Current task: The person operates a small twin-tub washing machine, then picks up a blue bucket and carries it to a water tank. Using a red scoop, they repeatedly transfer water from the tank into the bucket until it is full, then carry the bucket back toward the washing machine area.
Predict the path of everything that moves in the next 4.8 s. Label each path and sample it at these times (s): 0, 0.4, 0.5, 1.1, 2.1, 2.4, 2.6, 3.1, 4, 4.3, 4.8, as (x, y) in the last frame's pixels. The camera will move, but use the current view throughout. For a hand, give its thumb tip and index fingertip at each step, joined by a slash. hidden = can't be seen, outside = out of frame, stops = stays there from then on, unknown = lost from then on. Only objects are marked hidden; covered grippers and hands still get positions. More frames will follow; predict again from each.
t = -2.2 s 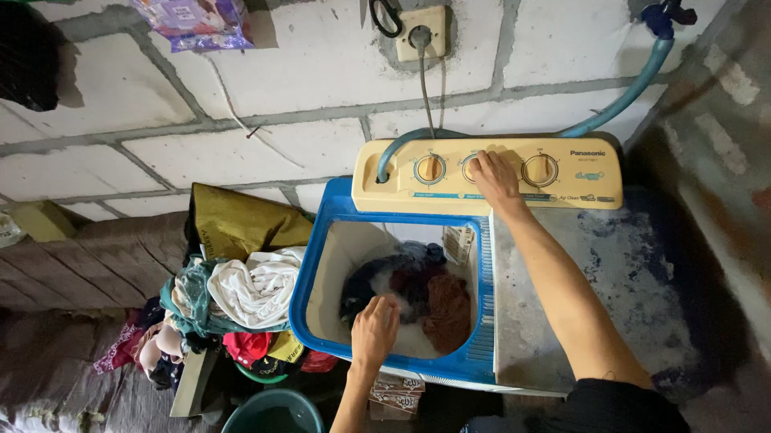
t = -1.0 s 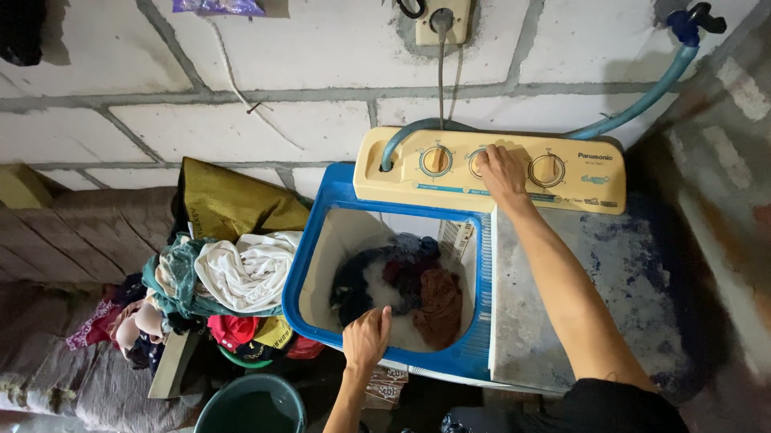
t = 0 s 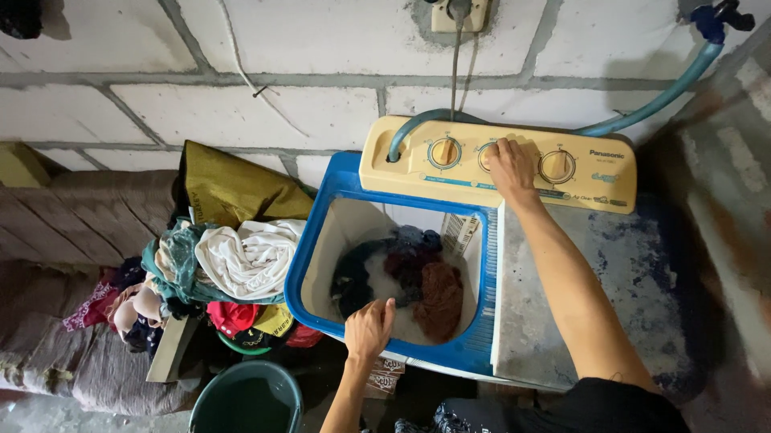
left hand: (391, 301)/(380, 320) (392, 301)/(381, 320) (392, 302)/(381, 319) (394, 302)/(382, 322) (394, 303)/(382, 321) (394, 303)/(383, 320) (395, 303)/(383, 320) (393, 304)/(383, 321) (392, 304)/(380, 323) (389, 304)/(380, 320) (390, 296)/(385, 302)
right hand: (497, 156)/(496, 149) (500, 155)/(497, 150) (500, 155)/(498, 151) (490, 159)/(501, 146) (489, 157)/(504, 148) (485, 161)/(501, 155) (489, 167)/(512, 151) (487, 163)/(510, 156) (487, 163)/(509, 157) (484, 167)/(506, 151) (455, 196)/(466, 198)

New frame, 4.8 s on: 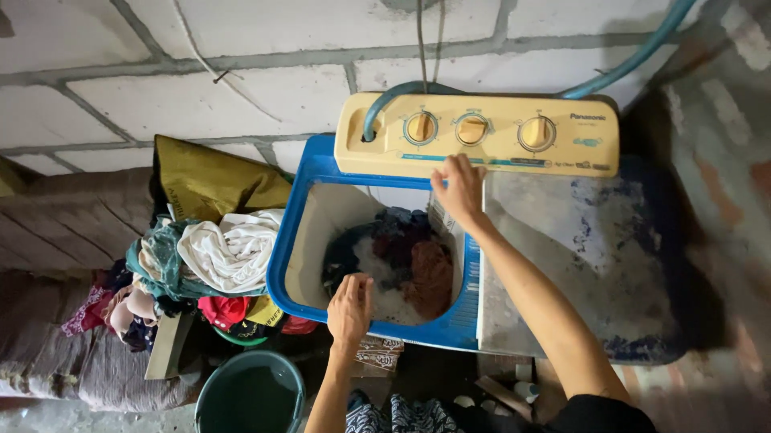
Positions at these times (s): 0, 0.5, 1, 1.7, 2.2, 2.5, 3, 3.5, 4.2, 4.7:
worn grey-blue spin tub lid: (581, 259) (581, 259) (581, 259) (581, 259) (623, 248) (646, 233) (656, 215) (651, 215) (606, 246) (582, 258)
round perforated inner spin cover: hidden hidden hidden hidden (598, 337) (598, 337) (590, 294) (646, 299) hidden hidden
left hand: (372, 280)/(367, 286) (364, 282)/(366, 278) (370, 282)/(369, 281) (445, 310)/(443, 305) (468, 319)/(470, 313) (488, 319)/(496, 311) (508, 315)/(510, 312) (530, 283)/(518, 277) (496, 313)/(498, 311) (459, 295)/(461, 284)
right hand: (432, 174)/(443, 175) (430, 214)/(434, 214) (462, 311)/(469, 285) (503, 347)/(473, 298) (530, 291)/(544, 264) (537, 258)/(560, 240) (542, 223)/(569, 208) (543, 225)/(565, 211) (525, 298)/(536, 287) (506, 336)/(491, 316)

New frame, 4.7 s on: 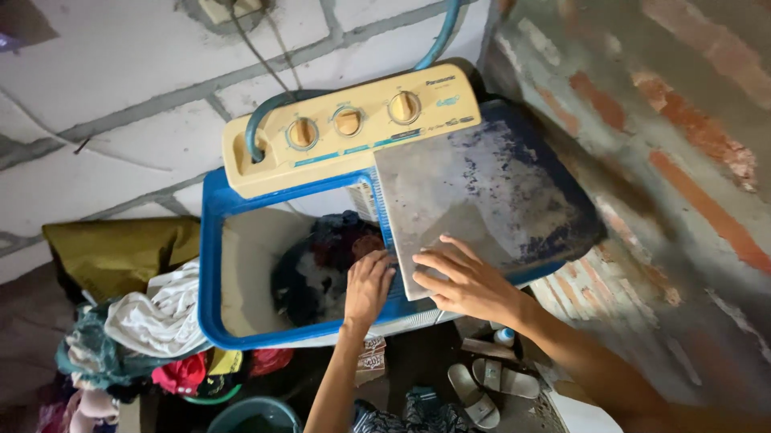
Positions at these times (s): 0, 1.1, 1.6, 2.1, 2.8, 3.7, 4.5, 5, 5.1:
left hand: (393, 270)/(392, 260) (330, 314)/(335, 307) (330, 331)/(318, 319) (334, 333)/(321, 321) (334, 331)/(327, 318) outside outside outside outside
right hand: (433, 289)/(410, 275) (407, 313)/(398, 292) (378, 320)/(387, 311) (363, 321)/(361, 315) (334, 344)/(321, 329) (292, 411)/(283, 398) outside outside outside

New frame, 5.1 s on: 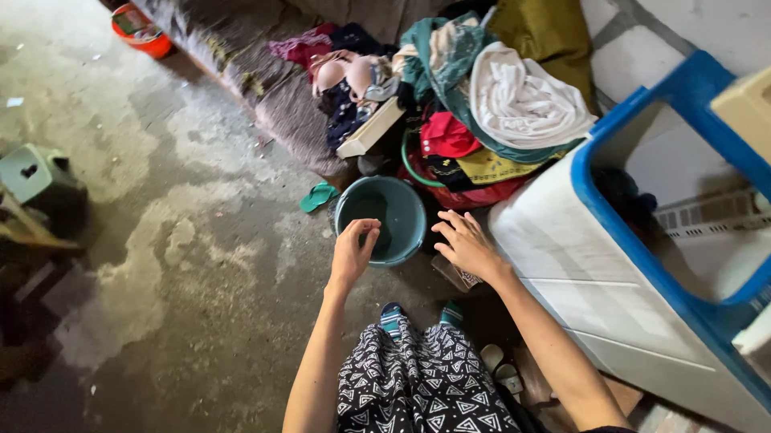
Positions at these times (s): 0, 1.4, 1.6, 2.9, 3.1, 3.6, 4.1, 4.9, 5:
left hand: (376, 230)/(378, 228) (313, 246)/(312, 240) (311, 247)/(310, 241) (315, 296)/(312, 291) (319, 299)/(317, 294) (326, 303)/(324, 298) (330, 303)/(329, 298) (331, 295)/(329, 291) (331, 292)/(330, 288)
right hand: (433, 246)/(433, 229) (373, 216)/(358, 201) (370, 215)/(355, 202) (370, 217)/(355, 211) (369, 212)/(354, 205) (361, 206)/(350, 198) (360, 203)/(353, 200) (368, 209)/(364, 207) (368, 210)/(363, 208)

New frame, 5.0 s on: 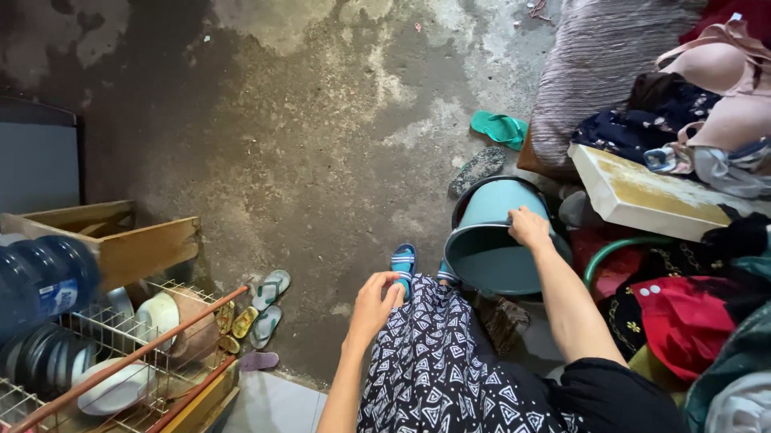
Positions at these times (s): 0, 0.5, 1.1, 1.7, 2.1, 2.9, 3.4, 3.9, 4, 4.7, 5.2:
blue plastic bucket: (504, 243) (478, 244) (420, 255) (353, 311) (275, 366) (211, 429) outside outside outside outside outside
left hand: (396, 285)/(400, 277) (404, 290)/(408, 280) (357, 278)/(336, 256) (300, 303)/(271, 284) (239, 355)/(214, 339) (213, 420)/(200, 426) outside outside outside outside outside
right hand: (510, 228)/(509, 218) (499, 211)/(505, 203) (486, 204)/(496, 200) (416, 233)/(417, 228) (316, 278)/(315, 262) (227, 325)/(218, 305) (185, 354)/(164, 346) (153, 376)/(146, 371) (141, 393)/(137, 388) (144, 407)/(141, 381) (151, 403)/(159, 380)

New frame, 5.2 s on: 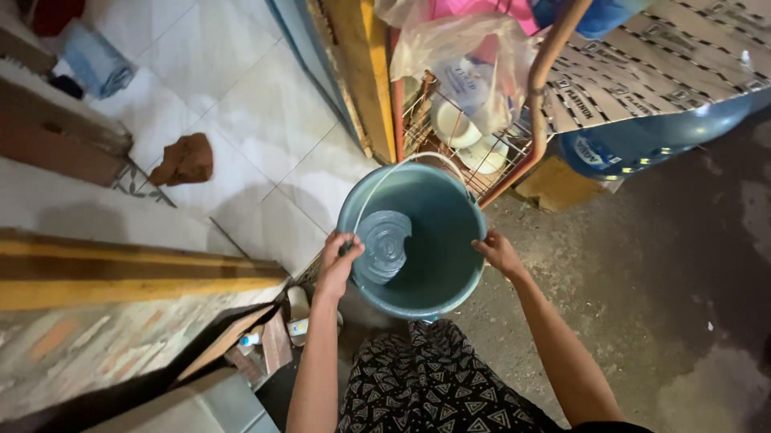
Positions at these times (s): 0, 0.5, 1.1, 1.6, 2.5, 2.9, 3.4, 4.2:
blue plastic bucket: (412, 241) (422, 222) (409, 216) (370, 212) (282, 203) (266, 205) (251, 198) (239, 198)
left hand: (364, 243)/(358, 241) (374, 221)/(370, 216) (350, 218)/(345, 214) (305, 224)/(303, 224) (229, 239)/(228, 236) (207, 246)/(209, 244) (205, 246)/(203, 246) (191, 246)/(191, 248)
right hand: (465, 238)/(472, 236) (476, 229)/(482, 228) (469, 212)/(478, 213) (429, 188)/(439, 194) (319, 158)/(333, 165) (307, 153)/(321, 158) (282, 143)/(294, 145) (266, 141)/(279, 143)

